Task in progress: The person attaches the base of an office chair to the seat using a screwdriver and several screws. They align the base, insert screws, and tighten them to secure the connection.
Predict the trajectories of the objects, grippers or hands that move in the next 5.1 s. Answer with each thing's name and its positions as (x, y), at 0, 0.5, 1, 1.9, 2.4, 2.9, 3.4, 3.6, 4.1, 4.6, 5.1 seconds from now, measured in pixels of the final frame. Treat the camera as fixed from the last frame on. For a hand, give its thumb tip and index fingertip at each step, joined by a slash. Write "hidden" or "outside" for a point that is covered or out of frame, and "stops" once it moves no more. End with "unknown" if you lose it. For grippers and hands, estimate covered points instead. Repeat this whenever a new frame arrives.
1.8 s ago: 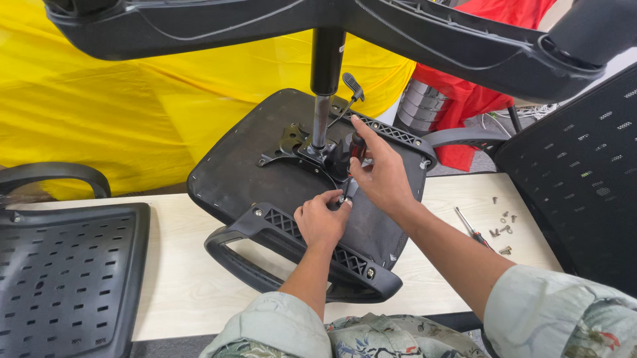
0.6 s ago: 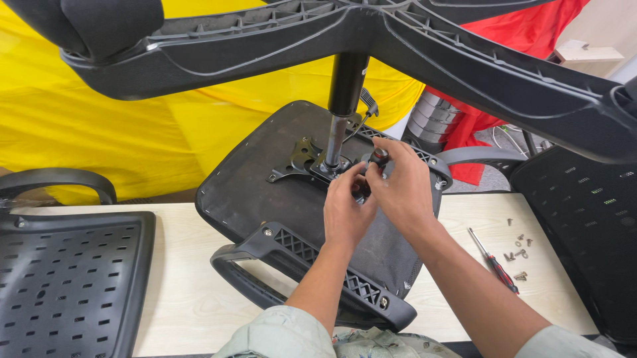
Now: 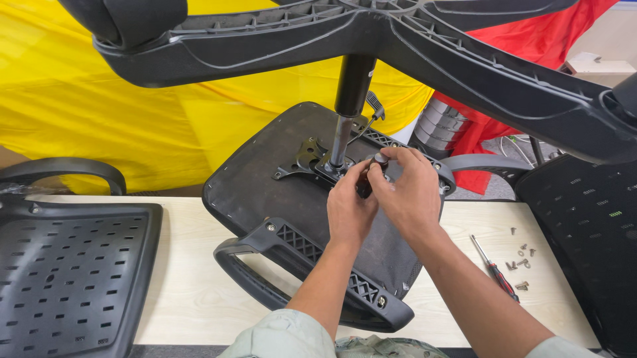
right hand: (375, 166)/(385, 153) (365, 172)/(372, 155) (368, 178)/(372, 154) (370, 178)/(377, 153) (369, 181)/(382, 161) (374, 179)/(377, 153) (372, 179)/(384, 151) (371, 179)/(384, 151) (372, 180)/(376, 156) (365, 182)/(379, 167) (364, 178)/(375, 157)

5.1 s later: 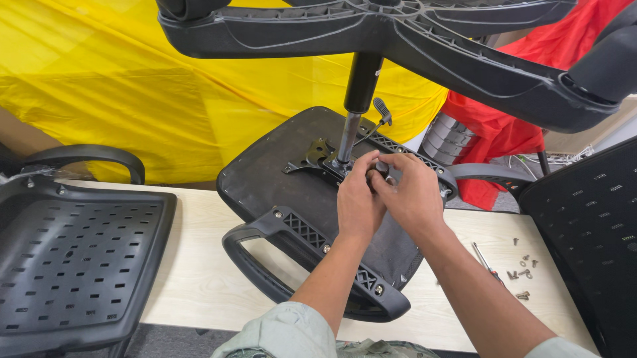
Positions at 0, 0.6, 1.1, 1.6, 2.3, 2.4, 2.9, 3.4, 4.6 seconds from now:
right hand: (372, 175)/(383, 156) (383, 177)/(386, 155) (380, 173)/(398, 161) (378, 170)/(404, 167) (382, 166)/(394, 155) (379, 167)/(396, 159) (377, 172)/(392, 159) (379, 172)/(401, 174) (383, 172)/(399, 165)

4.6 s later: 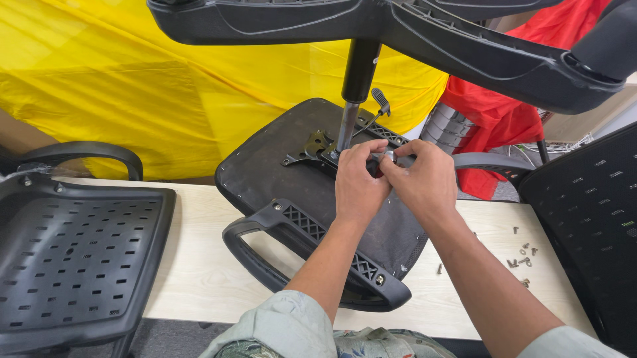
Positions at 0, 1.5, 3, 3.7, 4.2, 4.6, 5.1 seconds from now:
left hand: (394, 164)/(385, 144) (389, 169)/(384, 145) (390, 168)/(384, 145) (380, 157)/(382, 147) (386, 156)/(384, 150) stops
right hand: (385, 163)/(402, 156) (384, 164)/(403, 149) (382, 163)/(405, 148) (378, 175)/(381, 151) (377, 170)/(391, 154) (372, 177)/(385, 147) (372, 174)/(374, 148)

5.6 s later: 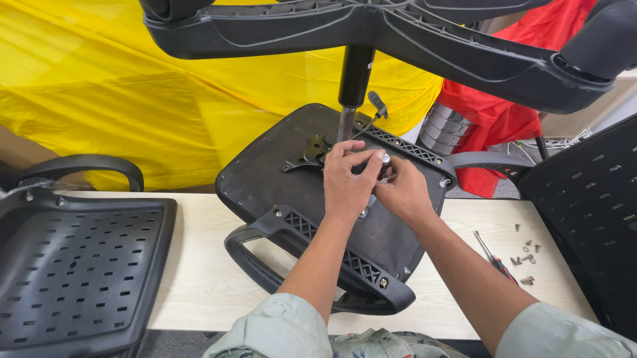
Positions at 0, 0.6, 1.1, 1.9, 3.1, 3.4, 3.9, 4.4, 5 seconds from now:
left hand: (382, 158)/(379, 152) (390, 164)/(384, 154) (394, 166)/(378, 151) (385, 166)/(379, 151) (382, 160)/(380, 144) (392, 163)/(383, 145) (385, 165)/(387, 145) (387, 163)/(388, 152) (397, 167)/(388, 152)

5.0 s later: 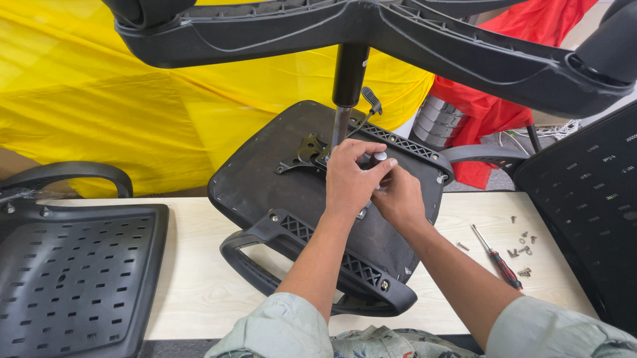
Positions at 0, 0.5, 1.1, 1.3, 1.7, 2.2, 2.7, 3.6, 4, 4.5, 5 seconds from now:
red and black screwdriver: (377, 166) (380, 166) (380, 166) (382, 166) (379, 167) (372, 169) (373, 169) (365, 171) (365, 170) (370, 171) (371, 170)
left hand: (392, 163)/(383, 148) (388, 162)/(381, 142) (390, 162)/(381, 142) (388, 163)/(383, 142) (385, 162)/(381, 141) (340, 186)/(335, 179) (343, 210)/(333, 200) (335, 228)/(333, 213) stops
right hand: (369, 186)/(382, 174) (372, 178)/(379, 159) (373, 177)/(381, 160) (375, 175)/(387, 164) (370, 174)/(374, 150) (365, 179)/(372, 140) (363, 177)/(376, 145) (366, 158)/(365, 130) (371, 160)/(361, 133) (374, 163)/(377, 138) (374, 164)/(374, 143)

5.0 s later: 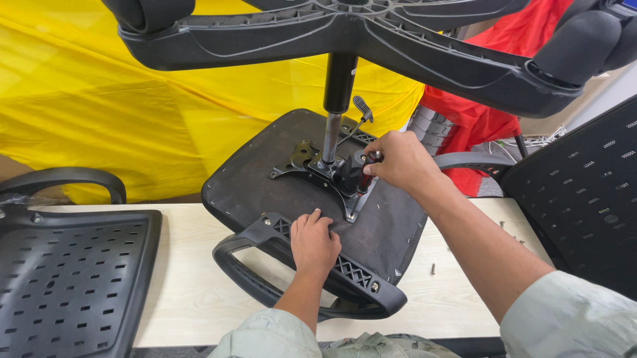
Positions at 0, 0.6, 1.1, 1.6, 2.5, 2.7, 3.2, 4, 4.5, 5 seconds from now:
red and black screwdriver: (365, 178) (369, 183) (386, 200) (415, 260) (468, 308) (478, 308) (496, 312) (494, 321) (495, 302) (505, 281)
small metal screw: (350, 218) (351, 218) hidden hidden hidden (409, 272) (409, 272) (409, 272) hidden hidden
left hand: (330, 235)/(329, 222) (331, 235)/(330, 222) (357, 236)/(346, 219) (397, 264)/(394, 263) (450, 304)/(445, 297) (456, 302)/(450, 295) (463, 301)/(459, 296) (465, 279)/(461, 279) (473, 261)/(468, 261) (477, 254)/(474, 254)
right hand: (369, 172)/(368, 152) (370, 174)/(385, 164) (396, 181)/(401, 192) (436, 242)/(434, 248) (497, 298)/(496, 304) (505, 299)/(506, 305) (522, 299)/(523, 302) (505, 296)/(505, 298) (498, 272)/(497, 274) (504, 245)/(504, 251)

